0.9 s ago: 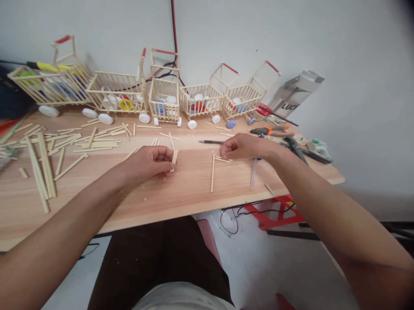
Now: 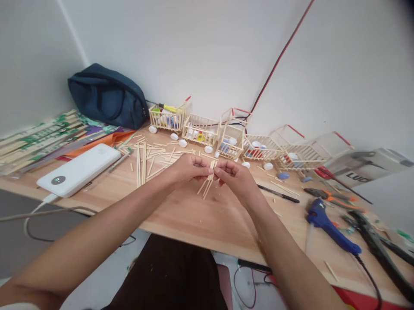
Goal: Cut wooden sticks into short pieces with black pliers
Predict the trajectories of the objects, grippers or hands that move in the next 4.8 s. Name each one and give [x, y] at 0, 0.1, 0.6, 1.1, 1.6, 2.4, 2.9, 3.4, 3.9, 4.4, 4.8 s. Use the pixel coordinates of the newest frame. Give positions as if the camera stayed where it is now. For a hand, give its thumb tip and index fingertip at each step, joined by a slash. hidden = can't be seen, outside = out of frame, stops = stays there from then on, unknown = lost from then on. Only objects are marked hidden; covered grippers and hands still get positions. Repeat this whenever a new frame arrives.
short wooden stick: [213, 168] [211, 168] [214, 172] [219, 171] [219, 169] [217, 172] [222, 169] [221, 168] [221, 170] [224, 177] [220, 179]
small wooden stick piece: hidden hidden hidden [210, 167] [201, 169] [201, 170] [200, 165] [200, 169] [200, 172] [200, 176] [197, 176]
left hand: [219, 172]/[211, 174] [218, 173]/[210, 175] [218, 176]/[211, 177] [218, 171]/[214, 172] [221, 177]/[215, 181] [215, 181]/[212, 184] [217, 171]/[216, 179] [219, 171]/[215, 183] [224, 174]/[217, 185] [224, 180]/[221, 190] [221, 182]/[214, 192]
right hand: [213, 169]/[216, 171] [212, 170]/[214, 171] [213, 170]/[218, 174] [220, 166]/[223, 170] [219, 165]/[222, 169] [221, 167]/[218, 167] [229, 163]/[228, 169] [224, 164]/[223, 169] [227, 168]/[220, 168] [229, 175]/[219, 174] [225, 178]/[214, 175]

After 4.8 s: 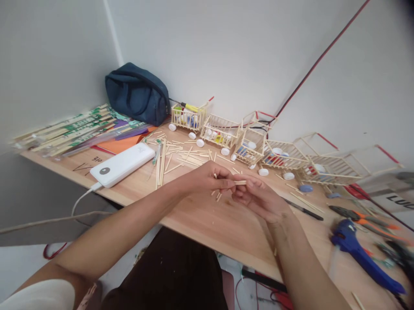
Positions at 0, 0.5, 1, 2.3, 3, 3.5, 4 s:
short wooden stick: [239, 183] [238, 179] [230, 179] [239, 209] [248, 220] [249, 227] [258, 229]
small wooden stick piece: [215, 177] [215, 174] [214, 175] [216, 199] [226, 211] [229, 218] [234, 229]
left hand: [241, 185]/[231, 195] [241, 182]/[231, 192] [224, 179]/[217, 186] [252, 205]/[244, 213] [267, 223]/[249, 228] [263, 232]/[253, 236] [270, 241]/[257, 249]
right hand: [244, 182]/[231, 178] [245, 176]/[230, 175] [234, 179]/[232, 182] [235, 218]/[235, 218] [242, 229]/[235, 231] [243, 235]/[238, 236] [249, 240]/[237, 240]

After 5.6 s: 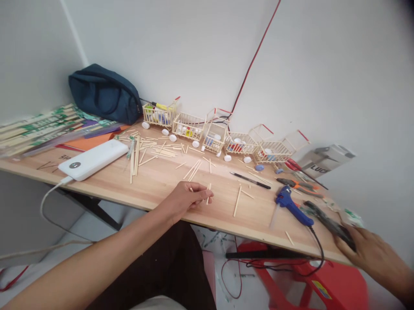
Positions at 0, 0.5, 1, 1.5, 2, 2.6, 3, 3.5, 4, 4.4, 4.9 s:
black pliers: [331, 225] [305, 222] [246, 215] [231, 215] [232, 216] [237, 219] [236, 220] [227, 214] [234, 209] [262, 202] [253, 204]
short wooden stick: [208, 195] [209, 196] [216, 208] [213, 210] [214, 210] [216, 207] [217, 207] [211, 202] [214, 199] [219, 181] hidden
small wooden stick piece: [191, 189] [192, 192] [195, 194] [193, 197] [195, 198] [197, 202] [199, 204] [193, 203] [193, 201] hidden hidden
left hand: [215, 192]/[211, 202] [215, 193]/[209, 203] [227, 205]/[220, 215] [226, 209]/[220, 216] [227, 211]/[224, 217] [224, 211]/[220, 220] [221, 211]/[220, 218] [214, 205]/[216, 210] [215, 204]/[217, 208] [218, 183]/[215, 190] [219, 176]/[218, 174]

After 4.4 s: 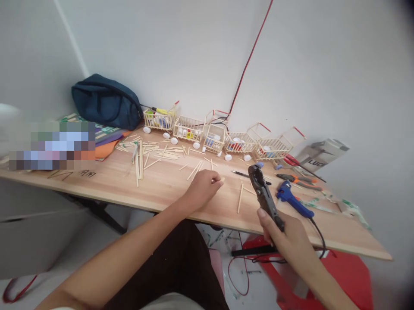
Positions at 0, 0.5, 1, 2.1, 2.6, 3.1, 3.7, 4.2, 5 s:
black pliers: [265, 196] [257, 199] [259, 200] [222, 217] [206, 221] [226, 199] [219, 203] [241, 205] [249, 211]
short wooden stick: [222, 180] hidden hidden [214, 175] stops
longer wooden stick: hidden hidden hidden hidden hidden hidden [200, 209] [217, 223] [235, 232]
small wooden stick piece: hidden hidden hidden hidden hidden [142, 160] [173, 220] [193, 227] [226, 226]
left hand: [221, 182]/[219, 188] [221, 175]/[221, 173] [222, 176]/[221, 169] [151, 161]/[150, 166] [151, 156]/[148, 157] [158, 157]/[156, 156] [194, 212]/[193, 227] [215, 221]/[211, 240] [234, 229]/[232, 216]
right hand: [258, 211]/[271, 233] [249, 209]/[254, 232] [250, 209]/[252, 232] [217, 229]/[213, 255] [203, 236]/[202, 260] [213, 209]/[203, 217] [197, 209]/[200, 219] [219, 215]/[220, 223] [235, 226]/[237, 231]

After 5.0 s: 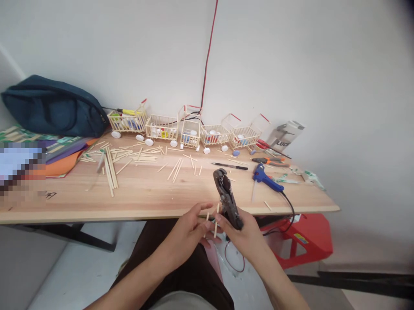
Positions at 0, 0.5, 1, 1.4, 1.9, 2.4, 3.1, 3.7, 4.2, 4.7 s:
black pliers: [227, 198] [252, 193] [268, 190] [270, 191] [262, 189] [239, 186] [245, 186] [267, 186] [219, 174] [189, 177]
short wooden stick: [195, 171] [195, 171] [195, 171] [199, 178] [206, 190] [216, 208] [221, 211] [235, 205] [208, 206] [195, 204]
longer wooden stick: [217, 220] [232, 213] [245, 206] [246, 206] [239, 204] [219, 202] [224, 205] [238, 200] [209, 200] [195, 201]
small wooden stick piece: [208, 217] [206, 203] [172, 180] [153, 167] stops
left hand: [214, 218]/[214, 206] [207, 205]/[209, 205] [155, 164]/[151, 162] [193, 168]/[191, 169] [190, 171]/[193, 173] [223, 205]/[215, 212] [221, 217]/[215, 213] [167, 204]/[174, 200] unknown
right hand: [215, 215]/[219, 220] [232, 208]/[234, 213] [245, 201]/[244, 203] [247, 201]/[245, 204] [240, 199]/[239, 205] [220, 196]/[219, 203] [226, 198]/[226, 204] [242, 194]/[243, 196] [208, 194]/[213, 201] [194, 192]/[196, 195]

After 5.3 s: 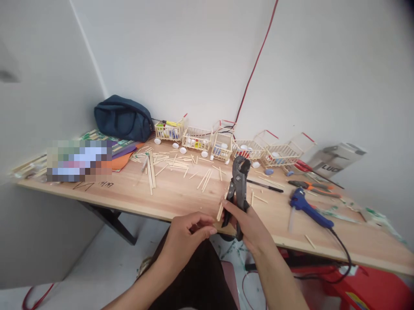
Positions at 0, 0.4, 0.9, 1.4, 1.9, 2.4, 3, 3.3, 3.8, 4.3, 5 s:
black pliers: [238, 189] [235, 191] [221, 190] [215, 195] [216, 194] [221, 185] [222, 188] [214, 191] [223, 186] [239, 187] [252, 187]
short wooden stick: [219, 214] [213, 216] [204, 215] [198, 228] [200, 226] [205, 221] [209, 215] [211, 212] [214, 208] [222, 221] [225, 221]
longer wooden stick: [222, 207] [216, 210] [206, 209] [200, 221] [203, 217] [208, 214] [216, 199] [216, 201] [216, 204] [225, 214] [228, 214]
left hand: [214, 228]/[215, 225] [211, 224]/[215, 225] [206, 218]/[204, 221] [205, 222]/[203, 232] [206, 221]/[205, 225] [205, 214]/[212, 223] [217, 207]/[217, 210] [210, 201]/[216, 204] [217, 208]/[215, 213] [227, 222]/[227, 229] [233, 220]/[230, 230]
right hand: [221, 199]/[223, 209] [216, 204]/[216, 210] [205, 206]/[209, 213] [200, 213]/[204, 219] [202, 212]/[206, 218] [207, 205]/[214, 215] [218, 201]/[217, 202] [217, 201]/[215, 199] [218, 200]/[219, 202] [225, 206]/[228, 214] [237, 205]/[234, 211]

